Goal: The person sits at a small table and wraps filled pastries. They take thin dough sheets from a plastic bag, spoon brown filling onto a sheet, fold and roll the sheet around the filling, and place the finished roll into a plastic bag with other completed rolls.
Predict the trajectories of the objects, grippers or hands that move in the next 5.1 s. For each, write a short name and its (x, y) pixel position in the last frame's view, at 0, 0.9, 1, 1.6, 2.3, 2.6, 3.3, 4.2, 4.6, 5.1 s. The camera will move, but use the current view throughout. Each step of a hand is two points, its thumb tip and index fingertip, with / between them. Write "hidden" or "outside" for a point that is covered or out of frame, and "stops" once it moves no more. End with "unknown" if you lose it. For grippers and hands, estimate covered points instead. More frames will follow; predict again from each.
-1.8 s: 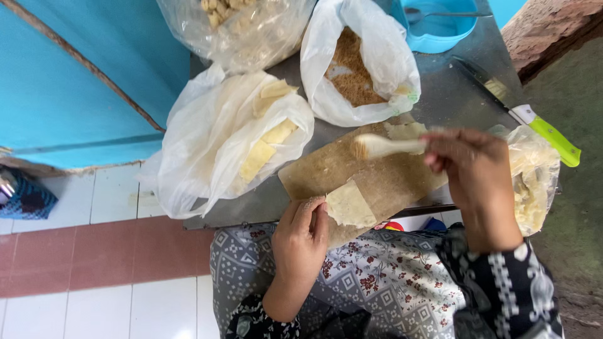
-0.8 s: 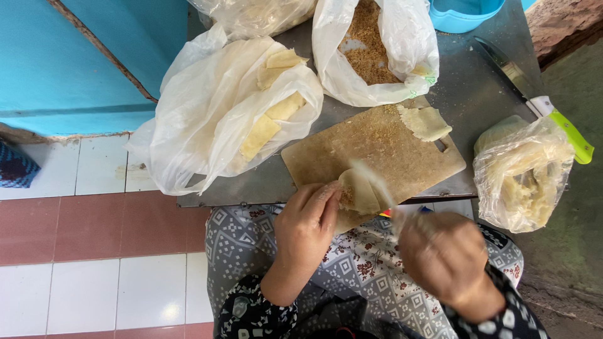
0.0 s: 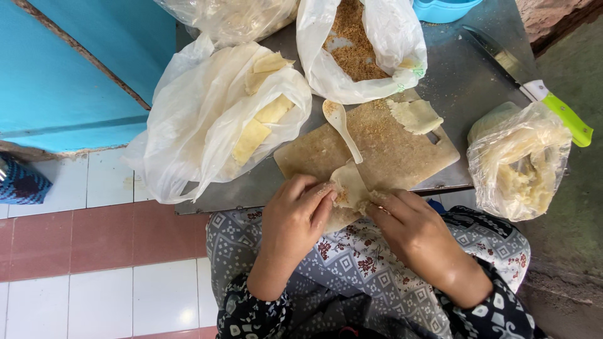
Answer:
white plastic spoon: (341, 126) (341, 126) (341, 126) (341, 126) (352, 58) (349, 35) stops
thin square dough sheet: (348, 186) (343, 185) (343, 187) (336, 181) (335, 179) (333, 184) (333, 174) (335, 178) (336, 184) (340, 185)
left hand: (330, 194)/(328, 185) (333, 184)/(328, 179) (334, 188)/(334, 180) (310, 197)/(325, 183) (299, 193)/(322, 183) (307, 190)/(327, 185) (306, 189)/(315, 181) (325, 186)/(319, 177) (321, 201)/(322, 190) (325, 199)/(324, 190)
right hand: (384, 229)/(369, 206) (344, 191)/(348, 174) (349, 189)/(352, 173) (349, 186)/(348, 169) (380, 90)/(384, 76) (348, 195)/(341, 173) (337, 190)/(343, 183) (334, 199)/(340, 189) (337, 205)/(343, 195) (338, 206)/(340, 190)

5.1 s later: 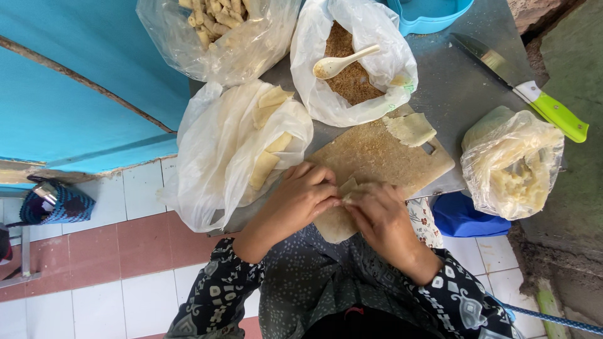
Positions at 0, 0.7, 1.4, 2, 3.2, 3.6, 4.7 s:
thin square dough sheet: hidden hidden hidden hidden hidden (268, 157) (348, 181)
white plastic bag of dough sheets: (240, 151) (240, 151) (240, 151) (240, 151) (258, 131) (245, 133) (241, 142)
left hand: (336, 205)/(334, 197) (339, 207)/(338, 197) (341, 206)/(348, 174) (334, 184)/(332, 149) (230, 163)/(222, 140) (210, 165)/(206, 153) (344, 189)/(322, 165)
right hand: (348, 211)/(349, 196) (349, 210)/(355, 194) (352, 207)/(354, 192) (354, 197)/(355, 179) unknown

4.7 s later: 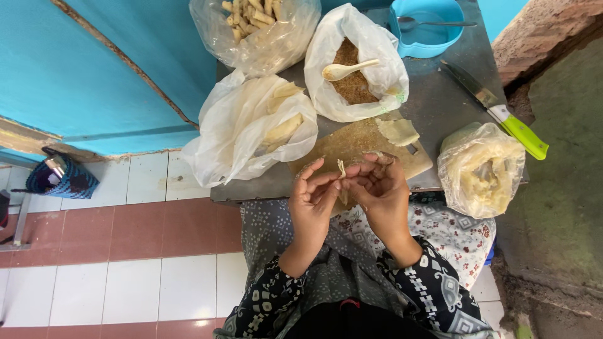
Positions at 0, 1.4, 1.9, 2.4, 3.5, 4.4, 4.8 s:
thin square dough sheet: (342, 177) (332, 159) (338, 166) (329, 161) (380, 170) (347, 185) (345, 188)
torn dough sheet piece: hidden hidden hidden hidden (339, 178) (301, 153) (301, 153)
left hand: (337, 184)/(321, 161) (332, 168)/(329, 159) (335, 175)/(336, 167) (333, 175)/(330, 169) (349, 193)/(354, 187) (335, 191)/(345, 187) (334, 191)/(342, 183)
right hand: (351, 182)/(367, 157) (346, 171)/(360, 138) (352, 172)/(358, 155) (350, 183)/(356, 164) (406, 158)/(405, 144) (366, 191)/(371, 175) (371, 190)/(377, 175)

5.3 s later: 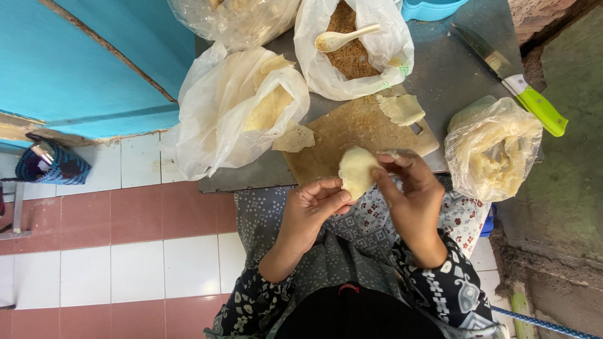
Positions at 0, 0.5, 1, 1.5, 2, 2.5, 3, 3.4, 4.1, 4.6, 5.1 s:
thin square dough sheet: (358, 171) (337, 180) (358, 172) (393, 143) (348, 152) stops
torn dough sheet piece: (293, 137) (293, 137) (293, 137) (293, 137) (293, 137) (291, 135) (317, 162) (310, 160) (423, 134) (350, 153) (357, 155)
folded dough sheet: hidden hidden (338, 182) (265, 182) (279, 140) (276, 108) (262, 120) (262, 120) hidden hidden hidden
left hand: (342, 194)/(345, 181) (339, 194)/(343, 185) (324, 188)/(328, 187) (241, 182)/(252, 178) (270, 137)/(264, 127) (263, 140)/(261, 117) (316, 159)/(325, 160) (307, 153)/(308, 151) (266, 130)/(262, 103) (272, 124)/(253, 93) (326, 149)/(324, 159)
right hand: (377, 173)/(386, 158) (353, 204)/(357, 182) (384, 169)/(377, 165) (412, 153)/(410, 153) (372, 150)/(369, 140) (308, 138)/(307, 130) (335, 164)/(334, 140) (316, 160)/(316, 148) (425, 138)/(428, 132) (360, 157)/(367, 147) (360, 154)/(370, 150)

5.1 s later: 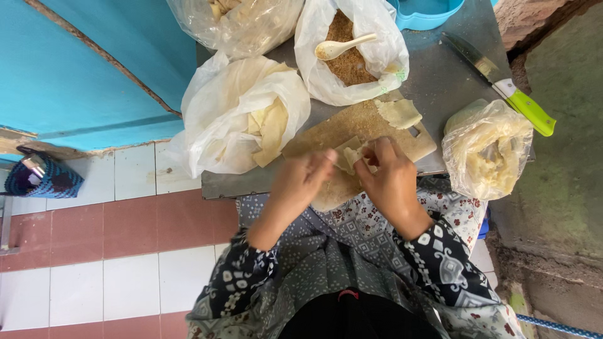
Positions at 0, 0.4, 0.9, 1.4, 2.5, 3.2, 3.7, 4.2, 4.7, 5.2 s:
thin square dough sheet: (348, 153) (348, 153) (348, 153) (354, 154) (336, 162) (339, 162) (344, 161) stops
torn dough sheet piece: (358, 158) (352, 169) (356, 185) (349, 163) (331, 169) (334, 169) (345, 169) stops
clear plastic bag of pale paste: (487, 149) (487, 149) (487, 149) (487, 149) (469, 149) (469, 155) (476, 115) (482, 113) stops
left hand: (325, 155)/(323, 164) (337, 160)/(341, 156) (344, 176)/(350, 163) (332, 153)/(327, 147) (309, 162)/(300, 166) (313, 164)/(306, 164) (324, 165)/(316, 161) (332, 166)/(322, 170) (335, 169)/(327, 163) (334, 171)/(329, 166)
right hand: (359, 159)/(369, 154) (358, 186)/(365, 167) (371, 180)/(373, 164) (363, 164)/(371, 155) (498, 189)/(479, 166) (452, 123)/(446, 78) (433, 96)/(421, 71) (380, 171)/(345, 142) (396, 103)/(375, 75) (365, 34)/(358, 9)

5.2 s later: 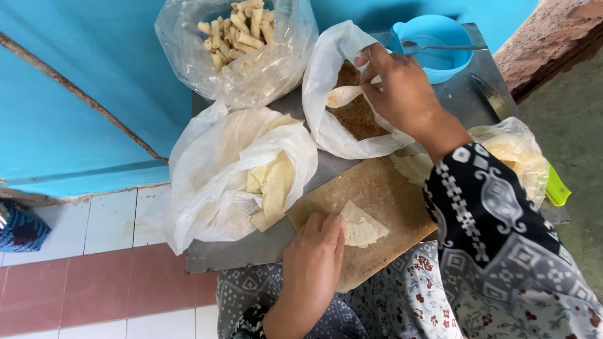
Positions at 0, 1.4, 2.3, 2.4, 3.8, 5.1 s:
white plastic spoon: (351, 93) (389, 113) (372, 222) (371, 222) (348, 107) (348, 107)
left hand: (342, 229)/(335, 223) (332, 225)/(329, 210) (338, 224)/(332, 205) (339, 225)/(332, 205) (352, 228)/(341, 216) (348, 231)/(341, 226)
right hand: (370, 86)/(362, 62) (408, 105)/(418, 88) (396, 221)/(406, 211) (395, 222)/(405, 214) (388, 151)/(392, 111) (377, 230)/(378, 201)

